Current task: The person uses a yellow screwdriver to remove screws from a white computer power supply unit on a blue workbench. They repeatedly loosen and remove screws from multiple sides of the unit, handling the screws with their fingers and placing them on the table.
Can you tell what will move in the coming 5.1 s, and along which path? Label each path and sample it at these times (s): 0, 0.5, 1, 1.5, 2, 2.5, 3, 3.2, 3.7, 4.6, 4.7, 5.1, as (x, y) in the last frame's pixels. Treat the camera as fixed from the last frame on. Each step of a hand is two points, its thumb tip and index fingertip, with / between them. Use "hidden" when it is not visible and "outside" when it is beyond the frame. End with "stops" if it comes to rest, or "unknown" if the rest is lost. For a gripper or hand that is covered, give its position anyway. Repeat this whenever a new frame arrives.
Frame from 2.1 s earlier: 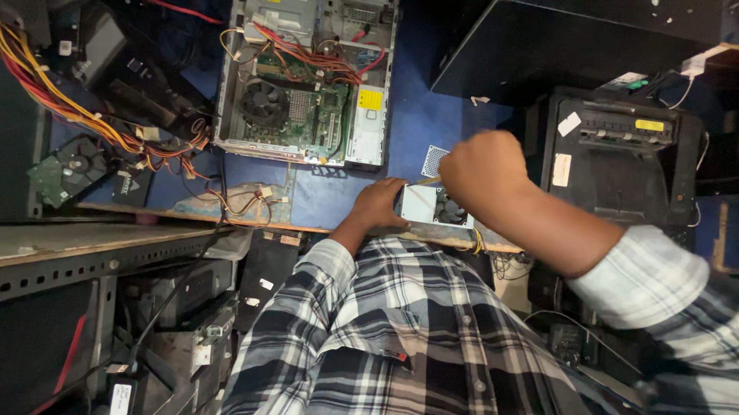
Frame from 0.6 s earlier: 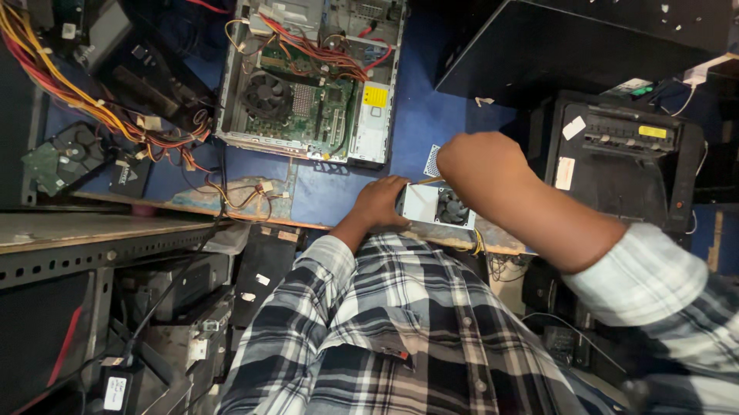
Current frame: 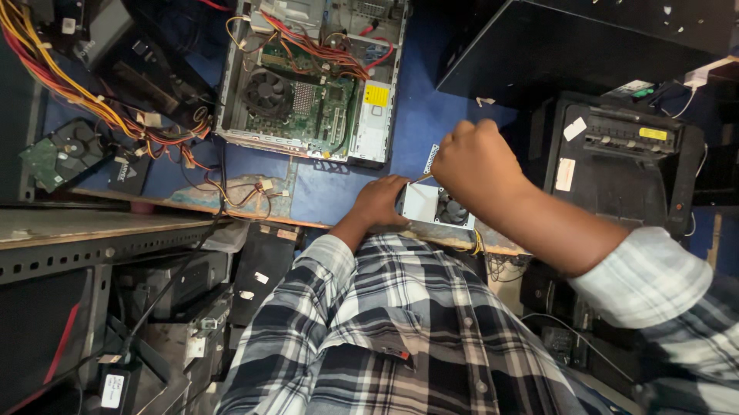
yellow screwdriver: (427, 178) (450, 178) (517, 216) (554, 211) (565, 217) (492, 212) (463, 221) (464, 222) (467, 234) (510, 282) (511, 283) (518, 279)
small silver screw: hidden hidden hidden hidden hidden hidden (397, 168) (397, 169) (405, 179) (450, 230) stops
left hand: (408, 223)/(412, 178) (405, 226)/(408, 181) (440, 149)/(442, 142) (604, 36)/(608, 29) (601, 40)/(604, 38) (419, 162)/(421, 157) (390, 170)/(390, 160) (390, 170)/(389, 160) (401, 178)/(403, 170) (449, 230)/(451, 229) (454, 232)/(456, 228) (453, 231)/(458, 226)
right hand: (466, 169)/(467, 164) (492, 185)/(490, 182) (558, 249)/(552, 262) (568, 260)/(549, 271) (578, 267)/(559, 277) (534, 248)/(521, 260) (509, 248)/(503, 262) (508, 249)/(501, 263) (514, 260)/(507, 279) (548, 327)/(551, 319) (543, 325)/(549, 318) (545, 316)/(552, 309)

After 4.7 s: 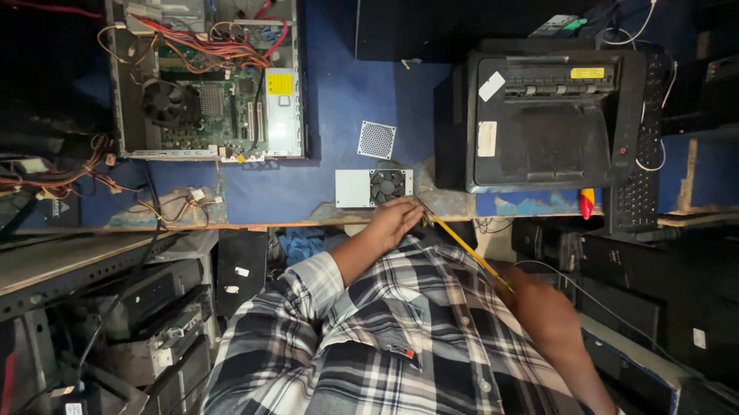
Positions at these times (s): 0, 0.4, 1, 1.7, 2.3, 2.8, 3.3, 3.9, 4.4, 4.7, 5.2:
yellow screwdriver: (468, 248) (471, 245) (463, 219) (453, 180) (465, 203) (457, 201) (458, 214) (464, 212) (462, 214) (452, 204) (460, 200)
white power supply unit with black fan: (374, 188) (374, 188) (374, 188) (368, 185) (366, 186) (366, 186) (362, 184) (385, 188) (388, 189) stops
left hand: (416, 200)/(419, 195) (415, 199)/(420, 193) (414, 192)/(420, 193) (430, 196)/(438, 189) (429, 200)/(443, 188) (433, 201)/(453, 185) (410, 207)/(424, 165) (378, 209)/(381, 164) (381, 209)/(386, 165) (385, 210)/(388, 164) (387, 209)/(390, 164)
right hand: (498, 287)/(507, 278) (497, 279)/(506, 271) (499, 258)/(511, 251) (429, 183)/(421, 178) (440, 202)/(462, 188) (431, 197)/(471, 197) (470, 228)/(476, 220) (506, 248)/(500, 235) (511, 248)/(503, 231) (497, 233)/(482, 222) (512, 222)/(496, 202)

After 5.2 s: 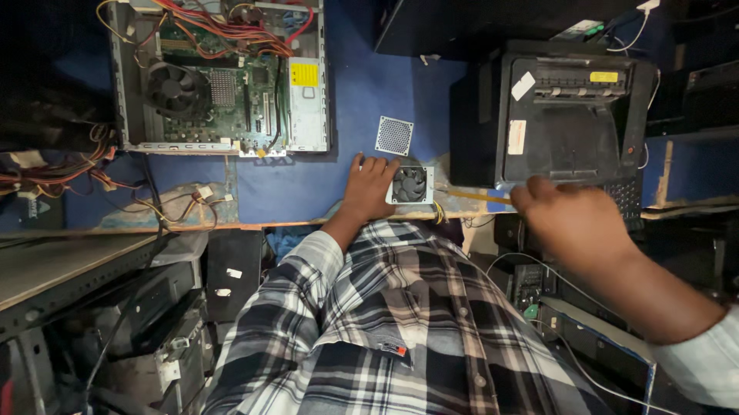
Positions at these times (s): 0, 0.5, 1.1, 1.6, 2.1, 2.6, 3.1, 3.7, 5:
yellow screwdriver: (486, 197) (479, 196) (484, 223) (481, 226) (486, 209) (501, 220) (497, 228) (498, 225) (482, 188)
white power supply unit with black fan: (397, 184) (398, 184) (395, 185) (384, 186) (383, 184) (379, 184) (379, 187) (379, 186) (385, 186)
left hand: (392, 206)/(397, 160) (393, 206)/(397, 161) (421, 196)/(431, 182) (428, 192)/(427, 189) (418, 186)/(430, 177) (416, 190)/(424, 182) (415, 204)/(422, 164) (414, 206)/(422, 165) (420, 204)/(429, 164)
right hand: (538, 218)/(523, 198) (524, 212)/(517, 201) (531, 278)/(512, 249) (522, 276)/(511, 256) (500, 227)/(500, 204) (523, 239)/(531, 225) (515, 247)/(527, 233) (513, 243)/(527, 232) (526, 203)/(514, 194)

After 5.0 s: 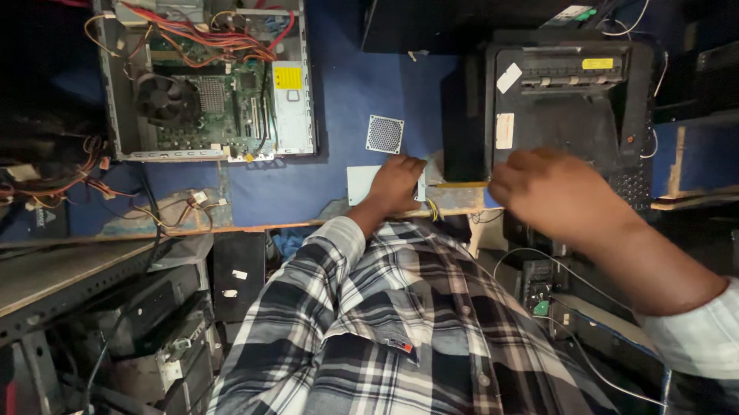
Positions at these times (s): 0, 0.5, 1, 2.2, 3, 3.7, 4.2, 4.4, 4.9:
yellow screwdriver: (471, 184) (482, 179) (480, 190) (495, 189) (487, 196) (499, 201) (496, 197) (490, 194) (499, 202)
right hand: (517, 198)/(503, 190) (519, 175)/(535, 170) (508, 198)/(530, 202) (519, 198)/(547, 196) (520, 216)/(527, 201) (533, 223)/(541, 206) (520, 206)/(553, 207) (517, 216)/(535, 205) (528, 224)/(557, 211)

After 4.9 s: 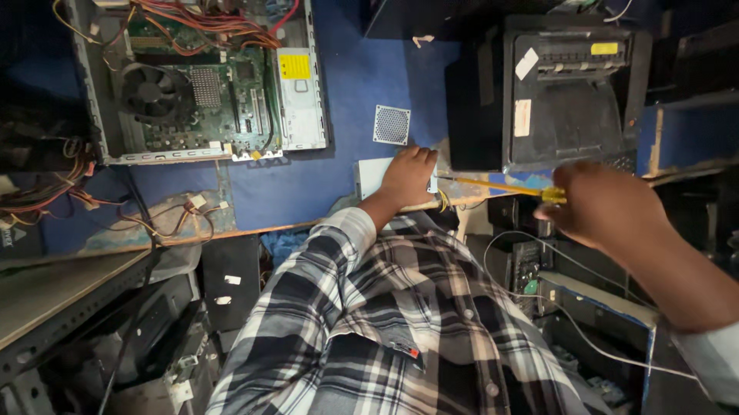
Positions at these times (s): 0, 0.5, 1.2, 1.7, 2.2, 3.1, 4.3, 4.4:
yellow screwdriver: (512, 189) (512, 192) (502, 188) (499, 192) (511, 191) (502, 187) (515, 144) (522, 139)
left hand: (432, 194)/(435, 152) (432, 193)/(434, 153) (433, 194)/(435, 154) (430, 194)/(433, 153) (433, 194)/(435, 154) (434, 194)/(435, 155) (382, 153)/(384, 146) (390, 154)/(389, 147)
right hand: (543, 210)/(569, 196) (541, 198)/(574, 203) (529, 196)/(563, 206) (556, 206)/(542, 190) (539, 215)/(560, 196) (542, 204)/(552, 194) (555, 195)/(543, 216) (555, 197)/(537, 211)

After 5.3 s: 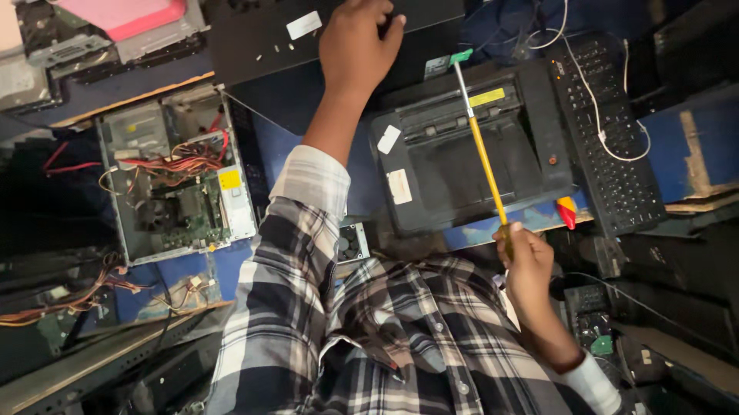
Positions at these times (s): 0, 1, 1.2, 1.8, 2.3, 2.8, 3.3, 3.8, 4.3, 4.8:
yellow screwdriver: (486, 167) (408, 233) (409, 233) (412, 238) (433, 255) (448, 279) (446, 279) (444, 273) (433, 261) (374, 243)
white power supply unit with black fan: (350, 243) (350, 243) (350, 243) (350, 243) (350, 243) (350, 243) (350, 243) (350, 243) (350, 243) (316, 249)
small silver screw: hidden (298, 216) (298, 217) (311, 210) (365, 205) (402, 229) (404, 230) (405, 228) hidden hidden
left hand: (400, 18)/(387, 13) (283, 211)/(289, 204) (283, 216)/(290, 209) (301, 210)/(310, 203) (358, 209)/(364, 204) (397, 229)/(400, 224) (402, 233)/(407, 229) (403, 232)/(409, 227) (402, 232)/(411, 229) (393, 253)/(390, 235)
right hand: (518, 225)/(498, 238) (460, 246)/(462, 246) (461, 246)/(462, 246) (467, 252)/(466, 273) (482, 290)/(485, 308) (475, 319)/(498, 321) (474, 316)/(499, 320) (470, 310)/(501, 318) (456, 287)/(481, 291) (376, 243)/(377, 235)

